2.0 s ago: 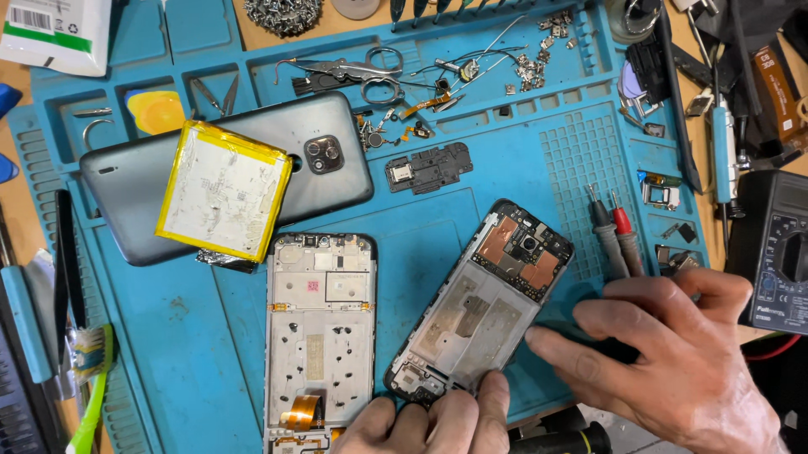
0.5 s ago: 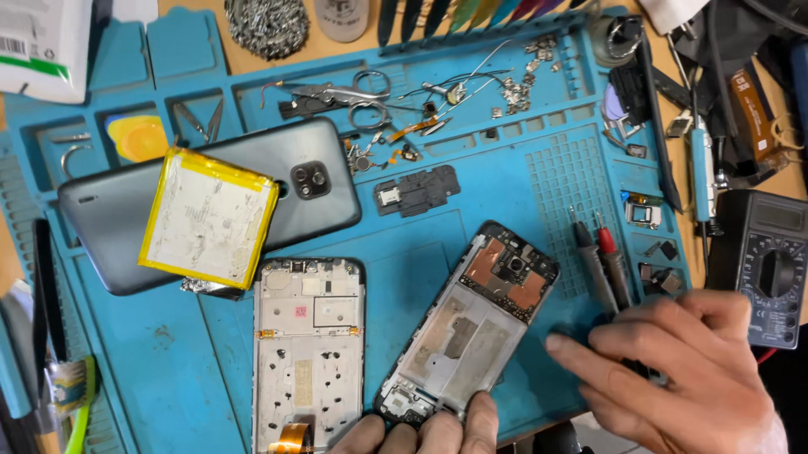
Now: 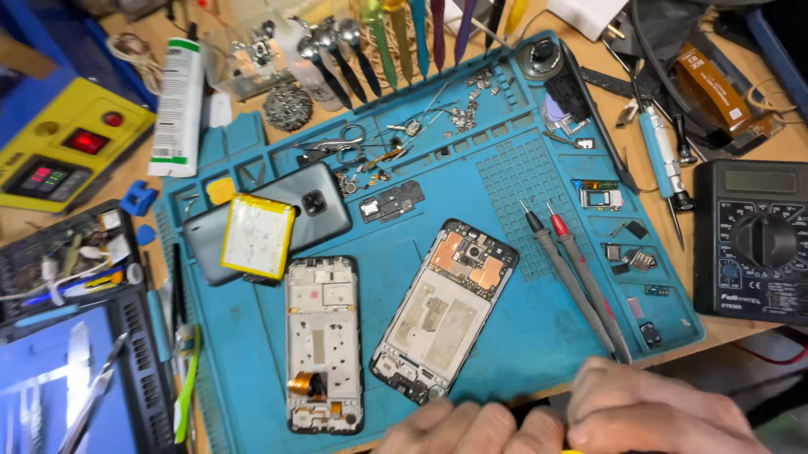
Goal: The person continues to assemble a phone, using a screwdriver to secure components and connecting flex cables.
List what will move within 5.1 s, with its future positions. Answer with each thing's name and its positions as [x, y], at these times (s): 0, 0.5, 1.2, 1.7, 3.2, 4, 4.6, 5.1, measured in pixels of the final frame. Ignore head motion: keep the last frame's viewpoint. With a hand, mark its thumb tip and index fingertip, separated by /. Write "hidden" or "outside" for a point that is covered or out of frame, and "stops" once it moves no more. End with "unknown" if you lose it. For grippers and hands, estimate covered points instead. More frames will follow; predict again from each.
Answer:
phone chassis with copper-shielded motherboard: [444, 311] [430, 327] [438, 327] [438, 327] [418, 332] [442, 344] [460, 336] [462, 336]
phone display frame with orange flex cable: [323, 344] [323, 339] [327, 333] [284, 347] [493, 165] stops
black and yellow screwdriver: [537, 414] [327, 394] [301, 373] [212, 392] [313, 308] [300, 324] stops
left hand: [575, 402]/[544, 425] [379, 411]/[286, 362] [312, 414]/[283, 360] [248, 435]/[222, 377] [289, 331]/[290, 315] [476, 404]/[473, 385] [481, 379]/[484, 368] [489, 370]/[482, 371]
right hand: outside/[566, 429] [421, 414]/[408, 358] [379, 442]/[368, 369] outside/[322, 354] [458, 362]/[487, 253] [496, 415]/[497, 361] [528, 439]/[497, 369] [527, 439]/[497, 362]

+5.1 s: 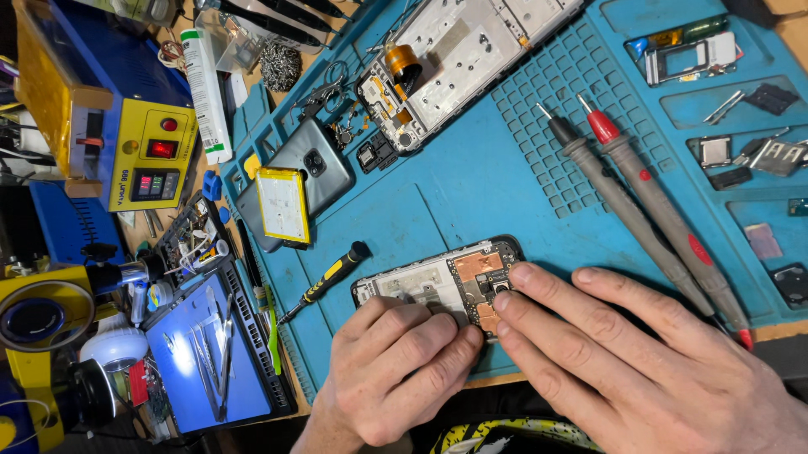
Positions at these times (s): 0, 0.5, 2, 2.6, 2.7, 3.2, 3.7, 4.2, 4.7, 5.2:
phone chassis with copper-shielded motherboard: [442, 295] [443, 296] [443, 293] [445, 287] [445, 287] [453, 283] [454, 284] [455, 281] [450, 286] [444, 289]
left hand: [476, 335]/[469, 336] [470, 343]/[473, 335] [470, 346]/[472, 342] [467, 355]/[472, 340] [466, 353]/[472, 339] [469, 340]/[481, 339] [469, 339]/[482, 338] [467, 337]/[483, 339] [476, 344]/[477, 347] [468, 353]/[483, 338]
right hand: [533, 418]/[495, 323] [532, 412]/[493, 323] [534, 398]/[495, 322] [534, 401]/[492, 322] [532, 399]/[492, 322] [534, 393]/[493, 318] [541, 398]/[496, 320] [539, 382]/[496, 319] [542, 388]/[499, 319] [536, 376]/[501, 315]

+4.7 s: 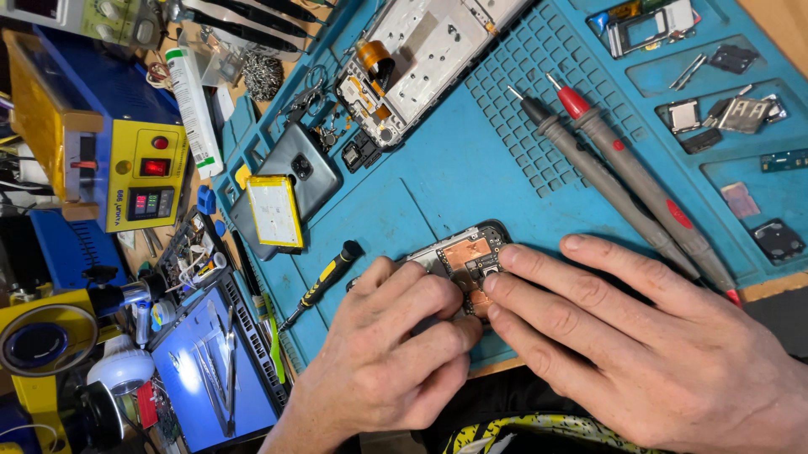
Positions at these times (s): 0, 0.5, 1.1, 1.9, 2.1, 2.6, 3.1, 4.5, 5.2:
phone chassis with copper-shielded motherboard: [436, 275] [430, 278] [432, 277] [454, 260] [455, 260] [455, 261] [437, 272] [429, 298] [420, 305]
left hand: [464, 330]/[467, 334] [457, 340]/[472, 324] [463, 337]/[468, 326] [468, 331]/[480, 324] [470, 334]/[479, 326] [475, 330]/[476, 325] [454, 336]/[464, 326] [420, 440]/[397, 360] [385, 398]/[396, 359]
right hand: [534, 370]/[487, 305] [526, 357]/[488, 300] [525, 359]/[486, 301] [533, 371]/[494, 310] [534, 377]/[495, 310] [535, 373]/[497, 308] [533, 354]/[490, 307] [486, 361]/[474, 345] [455, 368]/[461, 346]

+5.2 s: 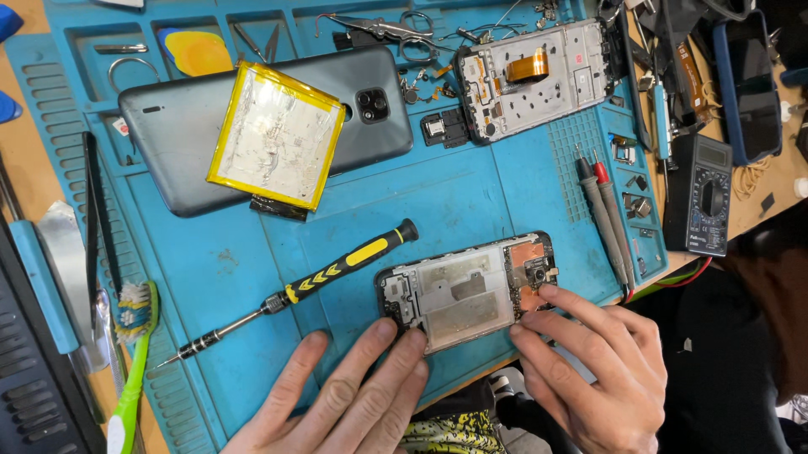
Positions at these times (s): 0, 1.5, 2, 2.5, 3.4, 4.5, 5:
phone chassis with copper-shielded motherboard: [466, 294] [462, 282] [464, 284] [465, 283] [467, 285] [458, 284] [450, 281]
left hand: [403, 416]/[425, 360] [406, 399]/[423, 348] [409, 396]/[431, 341] [404, 402]/[431, 351] [404, 425]/[415, 352] [388, 420]/[404, 358] [378, 429]/[406, 352]
right hand: [523, 351]/[512, 333] [519, 336]/[503, 319] [524, 323]/[513, 318] [533, 318]/[516, 316] [519, 345]/[509, 326] [444, 334]/[446, 325] [434, 343]/[434, 323]

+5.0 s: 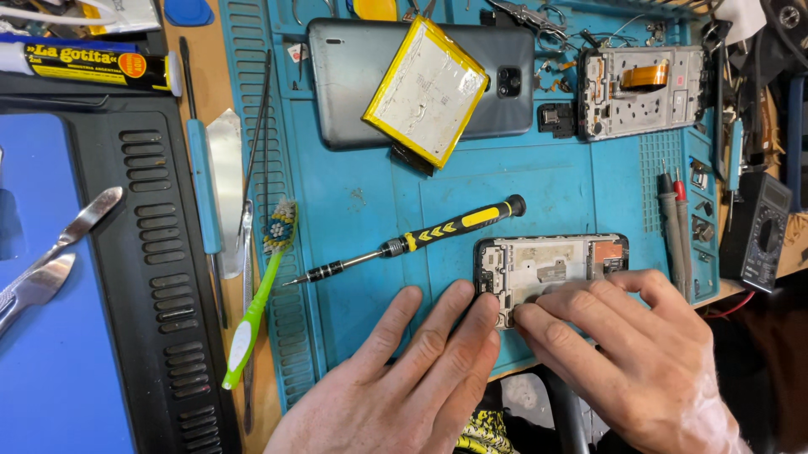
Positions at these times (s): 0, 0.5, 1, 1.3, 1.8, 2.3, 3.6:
phone chassis with copper-shielded motherboard: [553, 271] [549, 268] [548, 264] [544, 263] [533, 269] [517, 271] [517, 256]
left hand: [467, 399]/[497, 332] [467, 392]/[495, 334] [471, 383]/[492, 327] [477, 378]/[498, 325] [477, 370]/[500, 329] [482, 371]/[502, 324] [476, 388]/[517, 329]
right hand: [528, 327]/[526, 309] [507, 303]/[530, 323] [523, 308]/[549, 331] [531, 313]/[551, 329] [523, 311]/[547, 324] [521, 309]/[548, 311] [506, 300]/[537, 304]

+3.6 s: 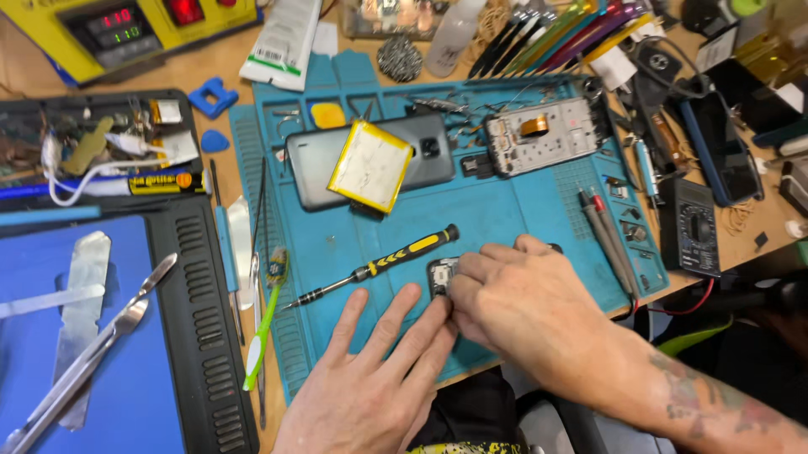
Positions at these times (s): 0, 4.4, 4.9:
phone chassis with copper-shielded motherboard: [448, 275] [497, 274] [497, 274]
right hand: [451, 313]/[475, 311] [780, 188]/[659, 134] [720, 228]/[602, 209]

